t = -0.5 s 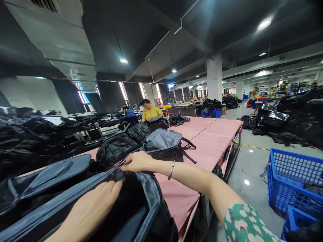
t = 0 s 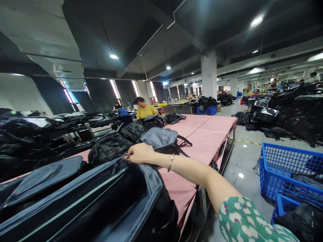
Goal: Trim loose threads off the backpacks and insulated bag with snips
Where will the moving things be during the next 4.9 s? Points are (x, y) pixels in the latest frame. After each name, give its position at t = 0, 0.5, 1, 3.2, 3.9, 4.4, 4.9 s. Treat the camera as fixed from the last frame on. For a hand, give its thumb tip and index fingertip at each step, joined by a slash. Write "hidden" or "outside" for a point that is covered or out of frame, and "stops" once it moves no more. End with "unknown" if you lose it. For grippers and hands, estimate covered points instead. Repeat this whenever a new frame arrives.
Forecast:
black camouflage backpack with gray lining: (93, 205) (138, 209) (140, 206) (141, 201) (135, 215) (134, 217) (133, 218)
black thread snips with pink ribbon: (125, 156) (154, 139) (156, 138) (130, 143) (122, 165) (117, 176) (119, 174)
right hand: (123, 159)/(127, 158) (148, 143)/(153, 144) (151, 142)/(154, 142) (114, 154)/(122, 152) (117, 171)/(123, 172) (116, 182)/(120, 180) (119, 179)/(123, 178)

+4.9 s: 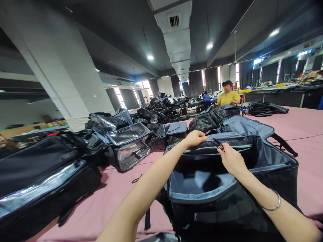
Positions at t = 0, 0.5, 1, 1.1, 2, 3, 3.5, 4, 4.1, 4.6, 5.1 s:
left hand: (206, 138)/(203, 143) (210, 140)/(202, 143) (209, 140)/(201, 142) (208, 140)/(200, 143) (206, 140)/(203, 144) (208, 151)/(206, 151) (207, 152)/(206, 152) (214, 144)/(210, 145) (214, 144)/(211, 145) (207, 142)/(206, 144) (207, 143)/(207, 144)
right hand: (220, 149)/(221, 149) (220, 149)/(221, 150) (220, 149)/(222, 150) (219, 150)/(221, 151) (217, 150)/(219, 152) (221, 153)/(225, 155) (221, 153)/(224, 155) (223, 152)/(227, 156) (224, 153)/(227, 156) (221, 151)/(224, 156) (218, 152)/(221, 156)

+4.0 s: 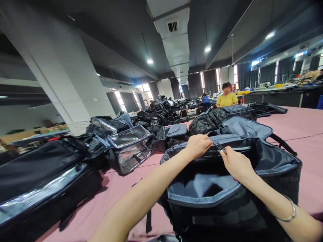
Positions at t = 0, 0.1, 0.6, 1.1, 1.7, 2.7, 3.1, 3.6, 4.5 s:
black thread snips with pink ribbon: (222, 149) (222, 149) (221, 151) (216, 151) (215, 150) (213, 150) (214, 150) (219, 150) (215, 147)
left hand: (212, 144)/(209, 145) (213, 145)/(210, 146) (206, 142)/(205, 145) (206, 144)/(206, 145) (207, 145)/(207, 147) (199, 142)/(198, 146) (199, 143)/(199, 146) (205, 142)/(205, 143) (204, 141)/(205, 144)
right hand: (222, 152)/(226, 156) (223, 153)/(226, 156) (220, 151)/(223, 156) (216, 152)/(220, 156) (216, 152)/(220, 155) (212, 153)/(216, 155) (213, 153)/(217, 155) (216, 150)/(218, 156) (216, 151)/(219, 155)

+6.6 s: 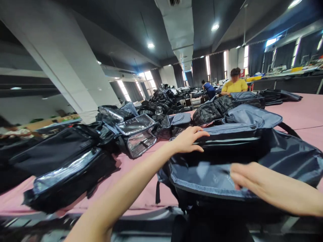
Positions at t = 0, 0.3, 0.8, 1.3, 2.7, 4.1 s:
black camouflage backpack with gray lining: (240, 165) (241, 181) (237, 194) (229, 177) (213, 164) (200, 159)
black thread snips with pink ribbon: hidden hidden hidden hidden (190, 202) (260, 189)
left hand: (203, 150)/(208, 136) (189, 140)/(203, 134) (194, 153)/(201, 141) (177, 134)/(176, 124) (168, 168)/(175, 156) (178, 153)/(177, 145)

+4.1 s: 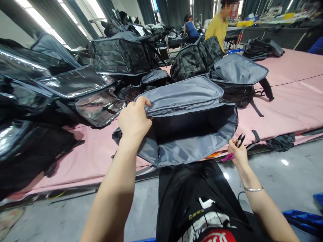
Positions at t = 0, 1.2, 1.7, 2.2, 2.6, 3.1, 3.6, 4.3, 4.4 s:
black camouflage backpack with gray lining: (182, 121) (179, 130) (177, 130) (177, 134) (176, 139) (172, 136) (179, 135) (171, 135) (171, 135)
black thread snips with pink ribbon: (239, 141) (237, 145) (237, 146) (237, 149) (237, 152) (237, 157) (241, 156) (238, 159) (238, 159)
left hand: (150, 115)/(148, 105) (152, 138)/(156, 125) (149, 140)/(154, 127) (161, 154)/(161, 144) (214, 172)/(223, 168) (222, 154)/(225, 153) (218, 159)/(221, 156) (222, 158)/(225, 158) (223, 158)/(225, 158)
right hand: (228, 139)/(233, 142) (228, 144)/(232, 147) (226, 146)/(231, 149) (227, 147)/(232, 151) (228, 149)/(230, 154) (230, 154)/(231, 158) (232, 153)/(233, 157) (228, 156)/(231, 161) (228, 156)/(231, 161)

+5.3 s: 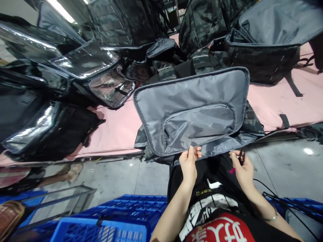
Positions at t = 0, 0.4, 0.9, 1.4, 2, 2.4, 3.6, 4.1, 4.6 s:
black camouflage backpack with gray lining: (194, 114) (194, 113) (191, 112) (191, 113) (191, 113) (192, 113) (199, 109) (200, 111) (204, 110)
black thread snips with pink ribbon: (241, 158) (212, 145) (214, 145) (207, 143) (204, 144) (203, 145) (246, 128) (239, 132) (225, 130)
left hand: (193, 145)/(197, 151) (193, 148)/(197, 151) (190, 149)/(197, 153) (191, 149)/(197, 151) (192, 148)/(198, 150) (191, 148)/(197, 150) (162, 153)/(160, 148) (171, 133)/(173, 136) (187, 137)/(189, 132)
right hand: (231, 154)/(229, 154) (212, 144)/(205, 141) (216, 146)/(211, 142) (209, 144)/(205, 141) (207, 144)/(205, 142) (210, 143)/(205, 143) (231, 126)/(230, 128) (228, 128)/(226, 126) (221, 125)/(217, 124)

